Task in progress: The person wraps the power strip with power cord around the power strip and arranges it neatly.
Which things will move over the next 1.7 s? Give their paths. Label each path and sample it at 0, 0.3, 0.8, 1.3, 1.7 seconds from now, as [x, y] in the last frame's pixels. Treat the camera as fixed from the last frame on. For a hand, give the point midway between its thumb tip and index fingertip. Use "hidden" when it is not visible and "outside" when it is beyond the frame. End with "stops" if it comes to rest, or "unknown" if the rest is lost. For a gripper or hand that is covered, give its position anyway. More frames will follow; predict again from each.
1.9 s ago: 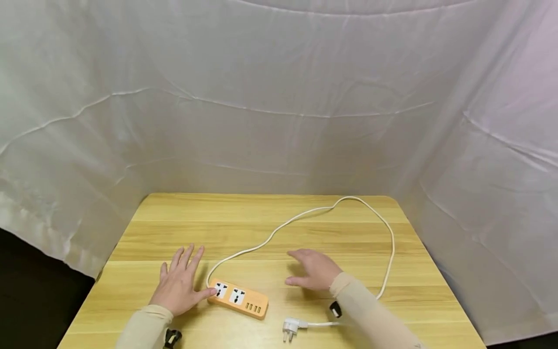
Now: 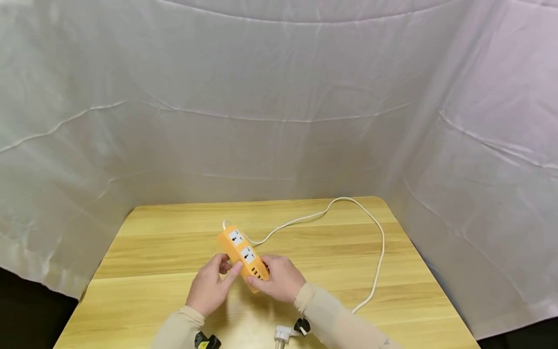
orange power strip with white cord: [243, 255] [247, 247] [249, 245] [242, 249] [243, 252]
left hand: [239, 260] [248, 248] [253, 245] [245, 243] [245, 243]
right hand: [251, 272] [252, 266] [254, 267] [259, 255] [276, 231]

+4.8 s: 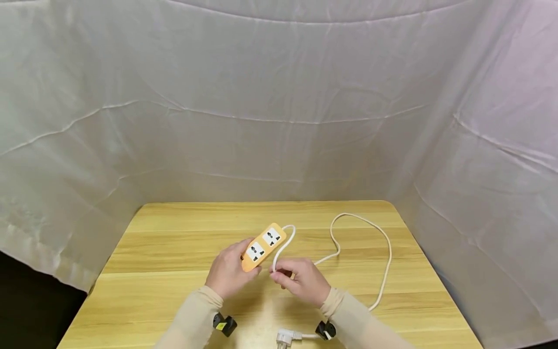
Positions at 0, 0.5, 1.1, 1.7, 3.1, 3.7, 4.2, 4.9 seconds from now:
orange power strip with white cord: [258, 251] [261, 251] [270, 272] [274, 286] [266, 268] [259, 257] [255, 250] [254, 248]
left hand: [260, 254] [264, 256] [273, 275] [275, 286] [266, 272] [261, 260] [257, 254] [257, 251]
right hand: [273, 277] [264, 291] unknown

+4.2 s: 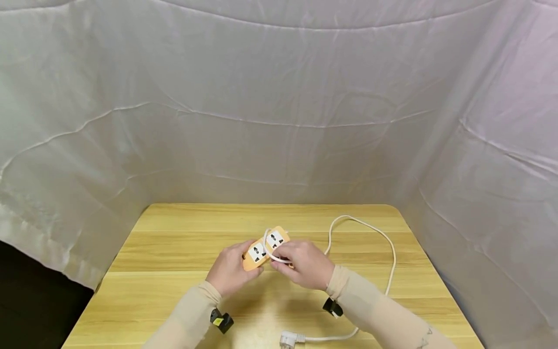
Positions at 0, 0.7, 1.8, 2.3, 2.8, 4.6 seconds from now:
orange power strip with white cord: [261, 251] [260, 249] [260, 254] [262, 261] [266, 267] [271, 285]
left hand: [262, 255] [262, 252] [263, 256] [264, 262] [267, 269] [272, 284]
right hand: [275, 264] [280, 279] [286, 289] stops

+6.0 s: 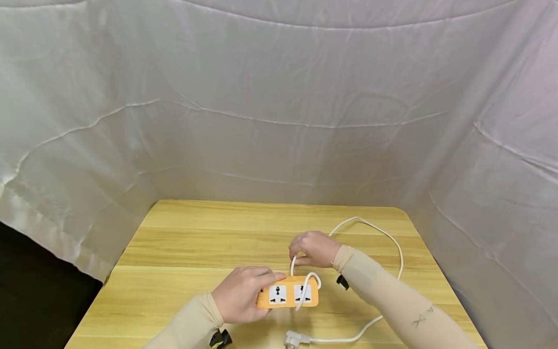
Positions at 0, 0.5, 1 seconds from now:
right hand: [294, 262] [294, 255] [293, 249]

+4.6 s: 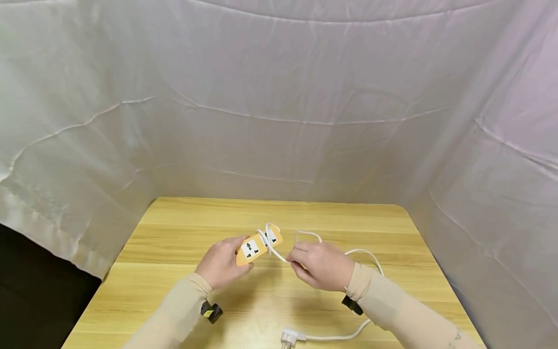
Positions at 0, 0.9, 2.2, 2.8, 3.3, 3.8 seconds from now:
orange power strip with white cord: hidden [256, 247] [269, 269] [277, 283] [282, 289] [283, 292]

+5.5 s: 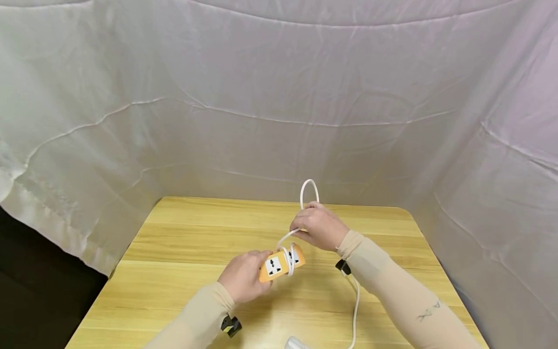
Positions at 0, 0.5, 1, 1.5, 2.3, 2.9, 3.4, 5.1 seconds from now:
orange power strip with white cord: [276, 265] [272, 256] [267, 245] [263, 243] [251, 234] [252, 231] [249, 229] [280, 280]
left hand: [273, 268] [269, 258] [265, 249] [261, 246] [251, 237] [255, 234] [252, 232] [279, 279]
right hand: [293, 235] [291, 237] [288, 239] [293, 238] [299, 247] [289, 266] [284, 269] [286, 271]

